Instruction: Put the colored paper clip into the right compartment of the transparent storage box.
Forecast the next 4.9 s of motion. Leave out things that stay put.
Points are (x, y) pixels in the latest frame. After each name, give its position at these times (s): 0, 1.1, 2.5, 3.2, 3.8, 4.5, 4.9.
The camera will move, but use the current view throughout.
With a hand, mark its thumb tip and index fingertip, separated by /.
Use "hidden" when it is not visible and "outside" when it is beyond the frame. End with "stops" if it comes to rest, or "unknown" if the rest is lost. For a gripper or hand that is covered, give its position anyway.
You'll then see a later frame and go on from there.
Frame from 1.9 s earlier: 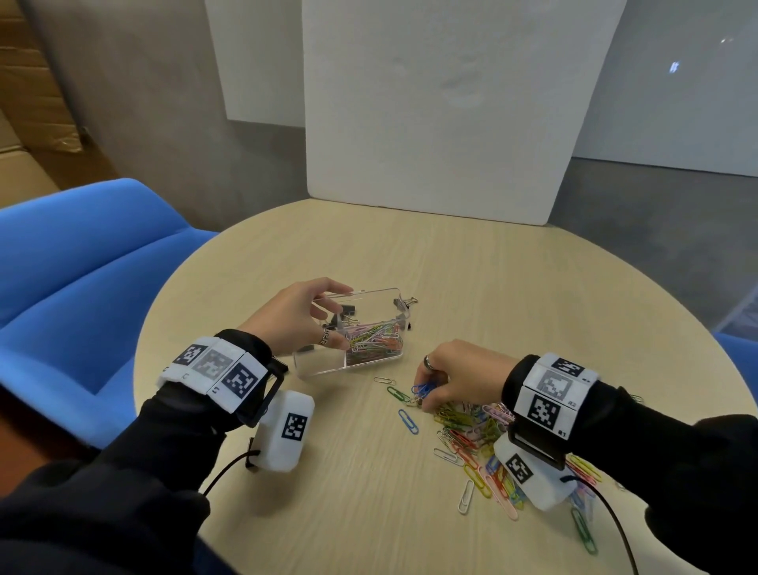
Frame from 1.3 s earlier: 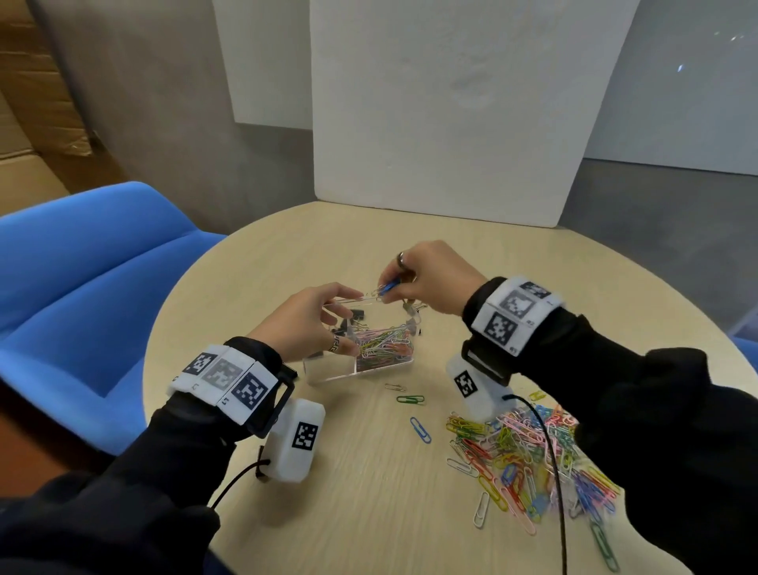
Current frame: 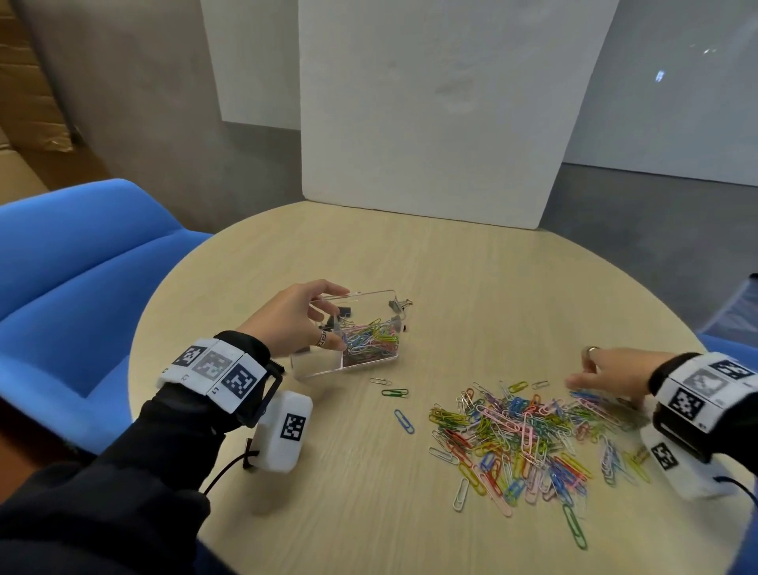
transparent storage box: (347, 334) (349, 335) (345, 330) (345, 330) (351, 334) (358, 353) (357, 352)
pile of colored paper clips: (521, 441) (508, 436) (515, 424) (502, 429) (480, 433) stops
bunch of red and pink paper clips: hidden hidden hidden (474, 383) (469, 370) (391, 301) (374, 332)
left hand: (347, 346)/(349, 293) (347, 346)/(349, 295) (469, 428)/(474, 398) (436, 367)/(453, 344) (348, 347)/(356, 282) (352, 368)/(362, 306) (350, 370)/(363, 307)
right hand: (560, 378)/(589, 378) (522, 357)/(538, 368) (510, 366)/(519, 380) (468, 408)/(471, 369) (456, 388)/(474, 383) (382, 318)/(390, 308) (385, 330)/(377, 323)

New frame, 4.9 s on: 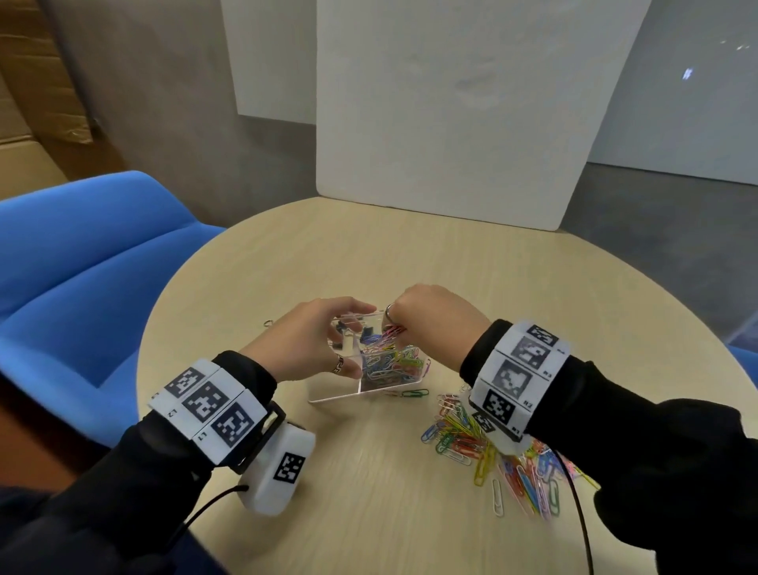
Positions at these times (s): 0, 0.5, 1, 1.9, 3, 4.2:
right hand: (398, 334)/(390, 325) (411, 296)/(426, 283) (426, 357)/(435, 361) (416, 331)/(410, 327) (412, 319)/(375, 323) (433, 326)/(416, 332)

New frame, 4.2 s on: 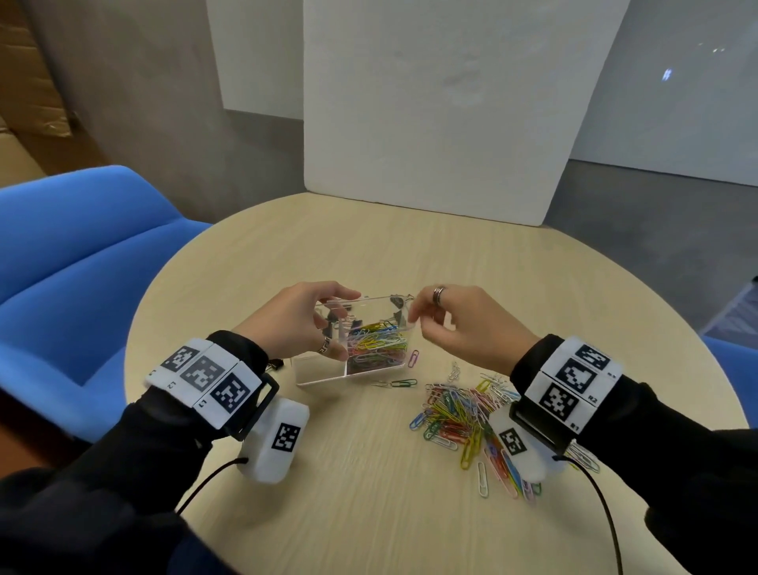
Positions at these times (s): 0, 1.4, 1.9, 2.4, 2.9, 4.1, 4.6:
bunch of blue and yellow paper clips: hidden hidden hidden hidden hidden (432, 405) (398, 281)
right hand: (420, 317)/(404, 323) (406, 360)/(408, 363) (415, 355)/(416, 359) (397, 293)/(399, 297) (379, 309)/(377, 310) (432, 404)/(423, 393) (380, 284)/(375, 272)

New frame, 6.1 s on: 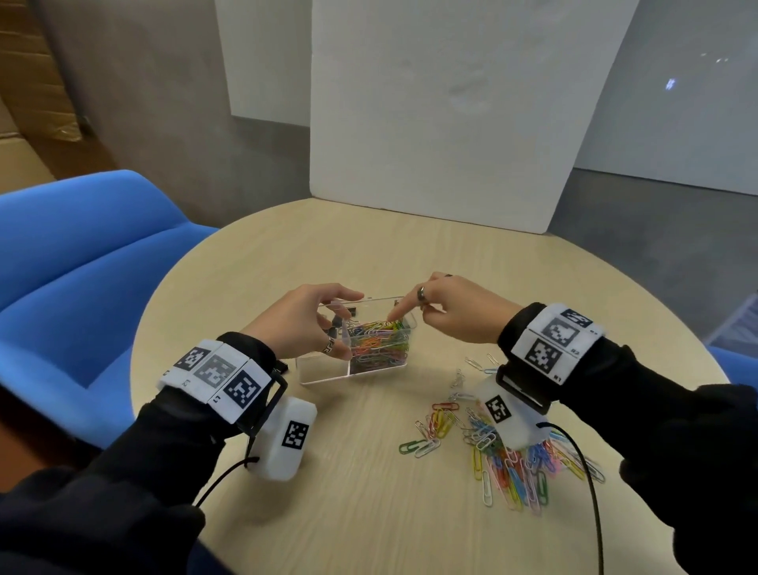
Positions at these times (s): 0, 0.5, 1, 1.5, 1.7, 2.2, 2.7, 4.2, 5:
pile of colored paper clips: (505, 451) (505, 451) (485, 444) (478, 447) stops
bunch of mixed-color paper clips: hidden hidden hidden (453, 403) (453, 396) (460, 365) (389, 277) hidden hidden
right hand: (422, 308)/(385, 315) (538, 436)/(538, 397) (465, 394)/(474, 385) (434, 431)/(447, 394) (439, 410)/(446, 388) (449, 361)/(446, 358) (378, 279)/(376, 270) (379, 314)/(360, 309) (367, 316)/(368, 323)

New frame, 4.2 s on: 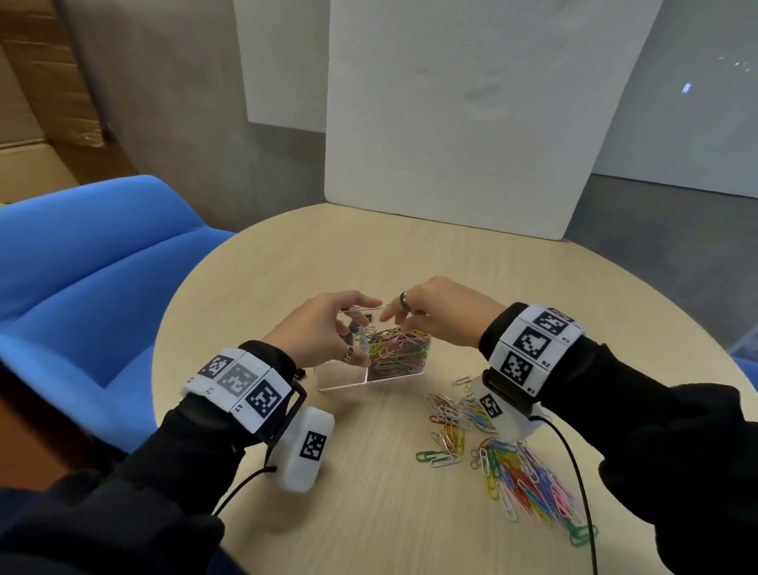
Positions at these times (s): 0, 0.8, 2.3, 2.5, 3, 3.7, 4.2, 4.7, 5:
pile of colored paper clips: (505, 460) (505, 460) (505, 460) (505, 460) (505, 460) (480, 444) (476, 432) (471, 443) (471, 443)
right hand: (398, 321)/(378, 316) (386, 322)/(386, 330) (419, 313)/(414, 309) (401, 332)/(396, 339) (454, 334)/(455, 341) (480, 420)/(491, 431) (479, 373)/(483, 379) (474, 454)/(461, 413) (469, 430)/(463, 411)

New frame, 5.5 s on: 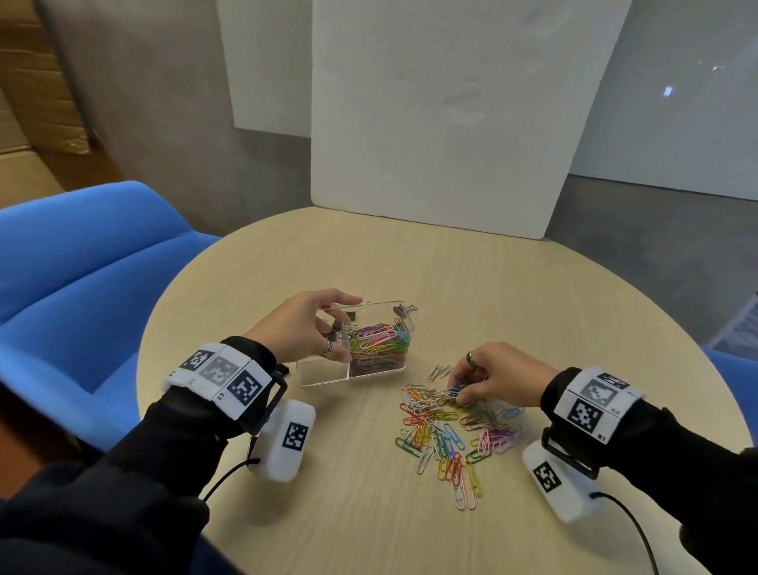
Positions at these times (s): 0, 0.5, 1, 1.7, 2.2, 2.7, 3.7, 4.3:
bunch of blue and white paper clips: (456, 391) (392, 296) hidden hidden hidden hidden hidden hidden
right hand: (451, 401)/(448, 392) (390, 301)/(384, 293) (378, 303)/(380, 308) (382, 316)/(375, 331) (394, 317)/(401, 348) (440, 393)/(430, 396) (469, 360)/(458, 367) (450, 471)/(433, 418)

